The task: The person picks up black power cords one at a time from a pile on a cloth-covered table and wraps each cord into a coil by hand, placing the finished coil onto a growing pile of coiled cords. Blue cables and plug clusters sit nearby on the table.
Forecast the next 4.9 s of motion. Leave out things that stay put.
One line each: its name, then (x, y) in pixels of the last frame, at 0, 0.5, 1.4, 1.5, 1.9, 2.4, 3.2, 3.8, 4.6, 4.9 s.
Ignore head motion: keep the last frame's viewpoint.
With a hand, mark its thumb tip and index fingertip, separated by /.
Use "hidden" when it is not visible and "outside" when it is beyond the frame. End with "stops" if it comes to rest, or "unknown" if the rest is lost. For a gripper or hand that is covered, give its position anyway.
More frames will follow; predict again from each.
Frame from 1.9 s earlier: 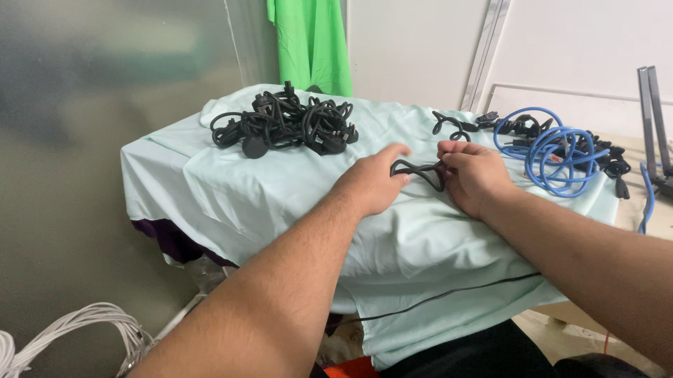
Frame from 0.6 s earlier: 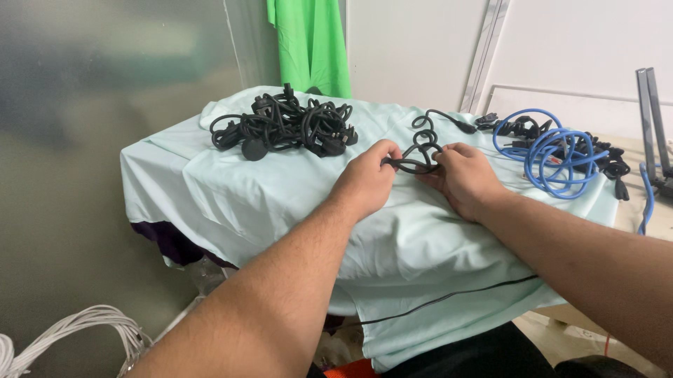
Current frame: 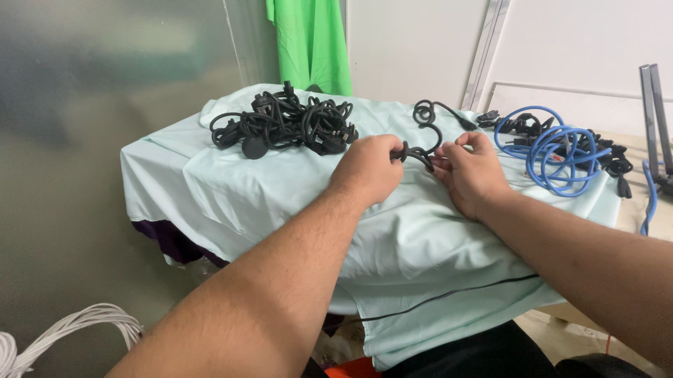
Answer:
left hand: (396, 160)/(402, 148) (396, 174)/(409, 169) (389, 158)/(391, 151) (387, 156)/(392, 148) (402, 175)/(393, 148) (392, 179)/(401, 158) (386, 167)/(389, 157) (400, 171)/(391, 150) (411, 192)/(405, 163) (399, 169)/(389, 167)
right hand: (447, 145)/(458, 142) (416, 152)/(422, 160) (432, 153)/(428, 155) (433, 151)/(432, 155) (451, 142)/(455, 143) (417, 157)/(421, 174) (438, 151)/(435, 149) (433, 148)/(432, 151) (433, 145)/(433, 154) (430, 150)/(432, 156)

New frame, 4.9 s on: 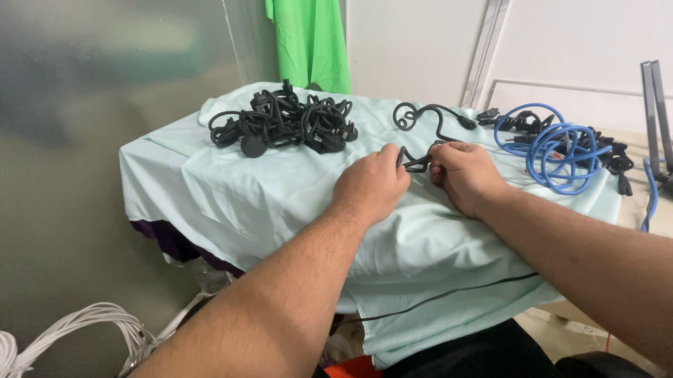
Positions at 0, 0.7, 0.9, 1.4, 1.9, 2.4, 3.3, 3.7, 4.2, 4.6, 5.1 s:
black power cord with three-pin plug: (419, 158) (416, 146) (416, 147) (415, 150) (401, 141) (408, 141) (419, 141) (420, 137) (416, 141) (399, 169) (410, 164)
left hand: (400, 168)/(390, 165) (382, 154)/(380, 153) (376, 152)/(377, 158) (377, 163)/(376, 159) (358, 156)/(359, 152) (376, 160)/(376, 160) (383, 177)/(372, 163) (385, 163)/(367, 155) (379, 152)/(379, 154) (401, 155)/(409, 164) (404, 172)/(401, 173)
right hand: (431, 149)/(433, 154) (439, 151)/(441, 141) (435, 157)/(444, 142) (458, 153)/(466, 139) (434, 158)/(423, 148) (401, 188)/(398, 172) (412, 170)/(414, 159) (411, 175)/(414, 166) (421, 172)/(418, 167) (403, 154)/(399, 155) (416, 139)/(420, 139)

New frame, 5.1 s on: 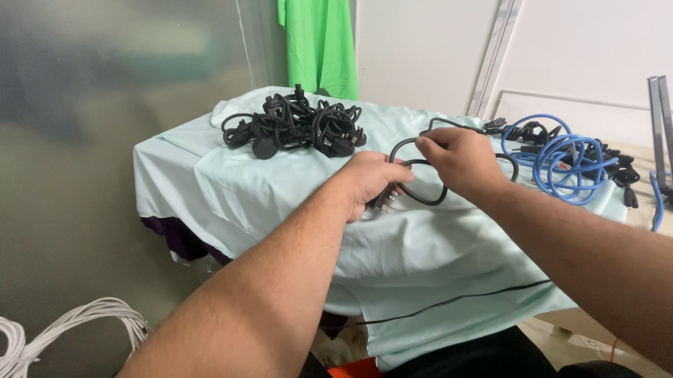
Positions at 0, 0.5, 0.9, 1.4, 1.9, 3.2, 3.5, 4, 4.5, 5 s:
black power cord with three-pin plug: (415, 168) (422, 178) (420, 170) (399, 149) (389, 165) (401, 172) (390, 157) (380, 153) (380, 167) (398, 178)
left hand: (410, 176)/(406, 176) (422, 176)/(415, 190) (414, 171)/(418, 181) (374, 142)/(382, 145) (375, 128)/(384, 132) (386, 147)/(390, 164) (361, 137)/(369, 152) (346, 127)/(356, 138) (366, 126)/(380, 136) (394, 148)/(402, 178)
right hand: (422, 143)/(425, 144) (429, 148)/(424, 162) (433, 144)/(427, 159) (422, 174)/(430, 175) (418, 192)/(403, 178) (423, 136)/(415, 134) (454, 149)/(427, 140) (424, 171)/(420, 168) (404, 189)/(411, 185) (408, 176)/(393, 145)

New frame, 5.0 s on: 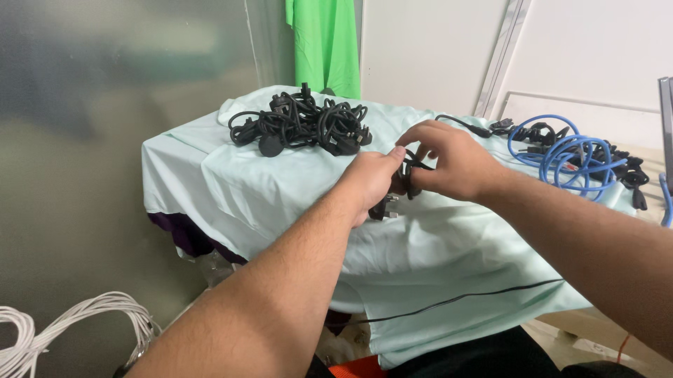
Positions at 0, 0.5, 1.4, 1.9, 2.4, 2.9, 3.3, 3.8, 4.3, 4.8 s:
black power cord with three-pin plug: (405, 176) (412, 194) (383, 156) (395, 163) (380, 167) (376, 158) (385, 170) (407, 183) (413, 197) (415, 195)
left hand: (402, 147)/(409, 177) (410, 175)/(410, 187) (360, 134)/(364, 147) (383, 137)/(390, 157) (365, 141)/(370, 158) (353, 132)/(362, 150) (378, 145)/(377, 159) (399, 150)/(403, 161) (415, 186)/(416, 189) (418, 187)/(416, 190)
right hand: (415, 175)/(401, 144) (412, 174)/(406, 180) (425, 155)/(421, 148) (414, 157)/(414, 154) (430, 155)/(433, 157) (421, 177)/(420, 178) (414, 177)/(395, 166) (410, 177)/(401, 145) (418, 192)/(395, 177) (421, 184)/(406, 181)

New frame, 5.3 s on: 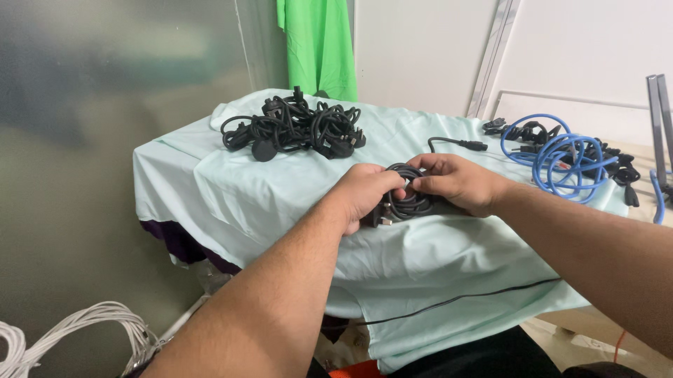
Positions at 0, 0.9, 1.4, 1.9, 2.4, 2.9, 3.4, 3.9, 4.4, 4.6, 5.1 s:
black power cord with three-pin plug: (405, 194) (395, 172) (386, 158) (356, 156) (394, 183) (396, 188) (398, 185) (400, 185) (362, 149) (370, 152) (378, 170)
left hand: (405, 178)/(400, 191) (381, 156)/(379, 167) (371, 144)/(374, 162) (342, 138)/(345, 145) (383, 145)/(396, 172) (405, 174)/(397, 176) (392, 158)/(387, 181) (395, 159)/(398, 177) (342, 133)/(347, 145) (352, 134)/(359, 150) (381, 150)/(378, 156)
right hand: (413, 183)/(399, 180) (449, 163)/(433, 146) (423, 127)/(414, 125) (412, 180)/(393, 177) (396, 159)/(392, 140) (395, 166)/(388, 155) (399, 183)/(379, 163) (399, 166)/(390, 171) (424, 157)/(421, 166) (418, 152)/(417, 149) (399, 171)/(387, 162)

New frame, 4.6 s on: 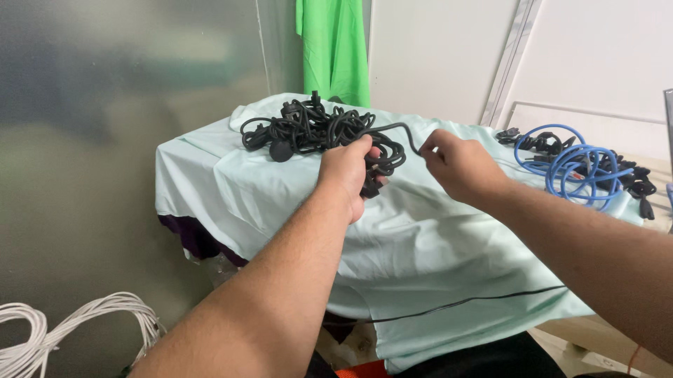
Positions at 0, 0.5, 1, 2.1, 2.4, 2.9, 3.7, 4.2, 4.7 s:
black power cord with three-pin plug: (384, 155) (392, 173) (408, 189) (420, 187) (415, 179) stops
left hand: (367, 137)/(373, 153) (395, 154)/(392, 159) (421, 178)/(420, 183) (414, 173)/(417, 187) (410, 165)/(413, 175) (420, 173)/(406, 175) (417, 169)/(417, 177) (413, 169)/(418, 183) (407, 169)/(410, 182)
right hand: (431, 157)/(430, 154) (412, 175)/(401, 166) (407, 168)/(400, 165) (440, 162)/(436, 165) (448, 162)/(430, 167) (426, 178)/(415, 176) (438, 170)/(425, 163) (435, 174)/(427, 154) (431, 162)/(412, 165)

